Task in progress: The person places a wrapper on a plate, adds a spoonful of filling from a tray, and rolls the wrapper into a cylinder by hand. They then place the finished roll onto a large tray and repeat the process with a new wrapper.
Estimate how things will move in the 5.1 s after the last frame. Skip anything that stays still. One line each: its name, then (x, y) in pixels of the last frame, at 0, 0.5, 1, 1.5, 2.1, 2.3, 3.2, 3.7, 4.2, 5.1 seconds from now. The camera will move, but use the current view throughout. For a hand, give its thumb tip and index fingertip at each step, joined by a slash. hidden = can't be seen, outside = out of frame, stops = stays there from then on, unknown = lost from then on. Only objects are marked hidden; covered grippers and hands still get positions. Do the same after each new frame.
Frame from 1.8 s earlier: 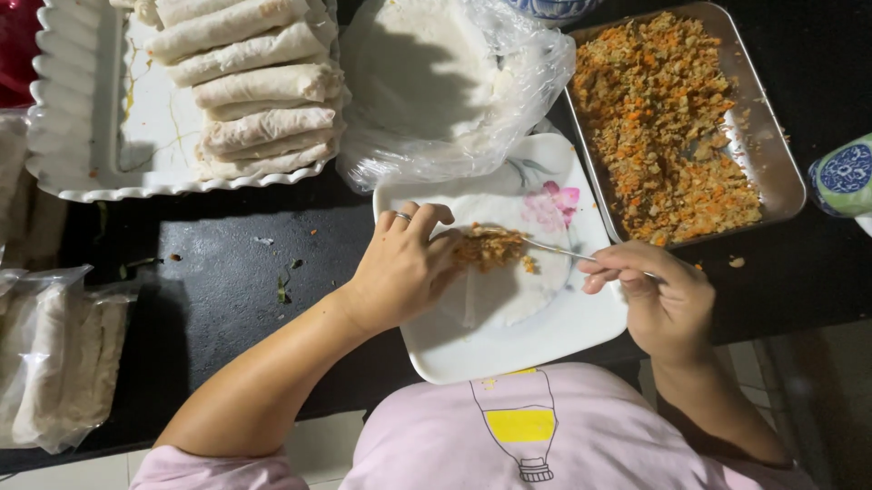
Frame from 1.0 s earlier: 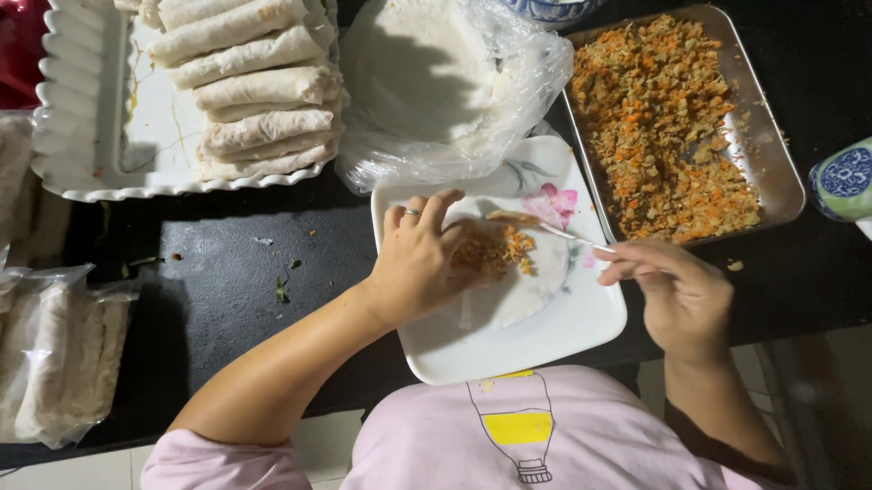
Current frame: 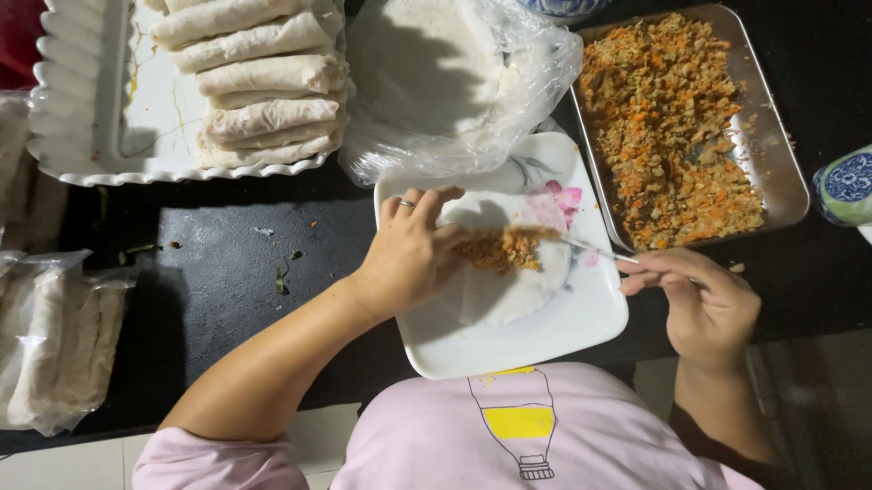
metal spoon: (589, 248) (791, 193) (785, 194) (604, 245) (593, 261) (613, 262) (587, 243) (604, 233) (586, 260) (582, 251)
left hand: (458, 270)/(467, 232) (429, 254)/(412, 233) (424, 251)/(415, 246) (439, 250)/(430, 225) (451, 275)/(464, 239) (462, 280)/(480, 253) (464, 278)/(458, 238) (484, 279)/(461, 231) (486, 286)/(517, 252) (504, 300)/(521, 247)
right hand: (670, 269)/(650, 256) outside/(868, 229) outside/(855, 228) (705, 249)/(677, 247) (690, 290)/(663, 276) (703, 282)/(681, 268) (662, 277)/(642, 257) (689, 277)/(663, 253) (678, 277)/(647, 264) (671, 256)/(641, 248)

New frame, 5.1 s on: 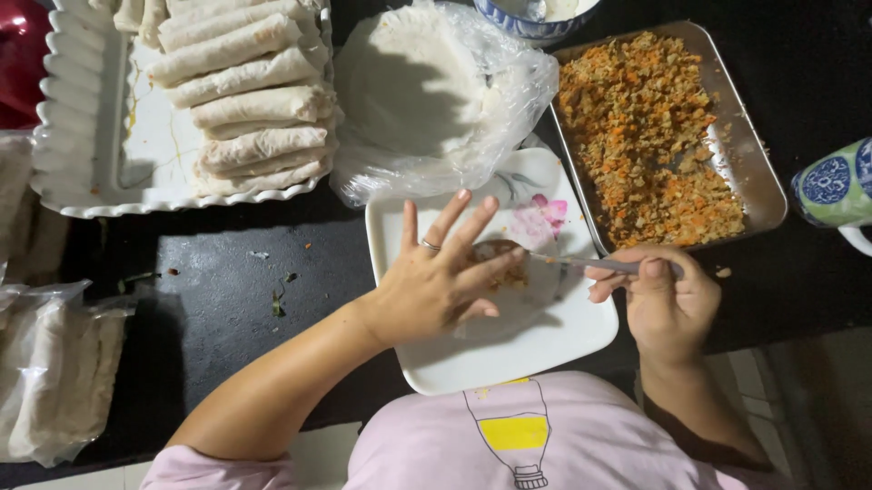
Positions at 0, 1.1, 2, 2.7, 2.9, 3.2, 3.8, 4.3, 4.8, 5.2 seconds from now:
metal spoon: (570, 261) (571, 255) (575, 259) (578, 257) (574, 260) (575, 256) (583, 258) (601, 277) (555, 272) (582, 270)
left hand: (496, 311)/(510, 260) (486, 314)/(482, 274) (474, 285)/(492, 255) (483, 299)/(492, 269) (495, 301)/(502, 265) (475, 292)/(479, 277) (487, 289)/(472, 256) (458, 285)/(446, 252) (440, 279)/(445, 255) (445, 283)/(449, 263)
right hand: (654, 263)/(626, 256) (665, 259)/(634, 253) (668, 263)/(634, 256) (673, 261)/(641, 253) (672, 263)/(640, 255) (673, 263)/(641, 255) (661, 276)/(640, 264) (694, 289)/(666, 279) (637, 294)/(612, 277) (680, 286)/(654, 278)

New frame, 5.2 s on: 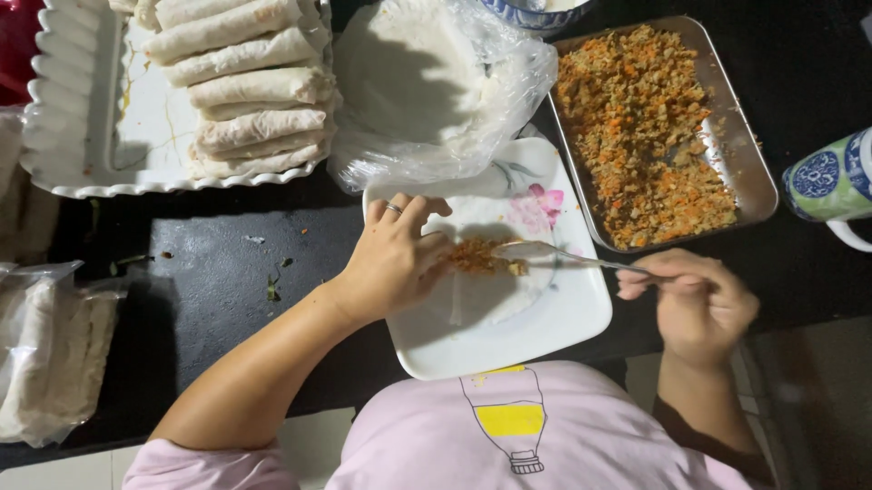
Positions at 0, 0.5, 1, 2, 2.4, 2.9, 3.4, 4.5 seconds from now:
metal spoon: (583, 259) (602, 276) (669, 215) (760, 164) (761, 168) (752, 167) (644, 227) (585, 245)
left hand: (444, 270)/(450, 250) (463, 283)/(466, 267) (476, 280)/(472, 231) (467, 269)/(476, 248) (463, 269)/(471, 252) (456, 265)/(464, 249) (433, 236)/(439, 221) (430, 261)/(447, 243)
right hand: (680, 276)/(655, 268) (693, 290)/(672, 273) (792, 256)/(771, 246) (863, 164)/(831, 172) (855, 163)/(819, 172) (852, 162)/(815, 172) (771, 216)/(730, 236) (683, 276)/(656, 255)

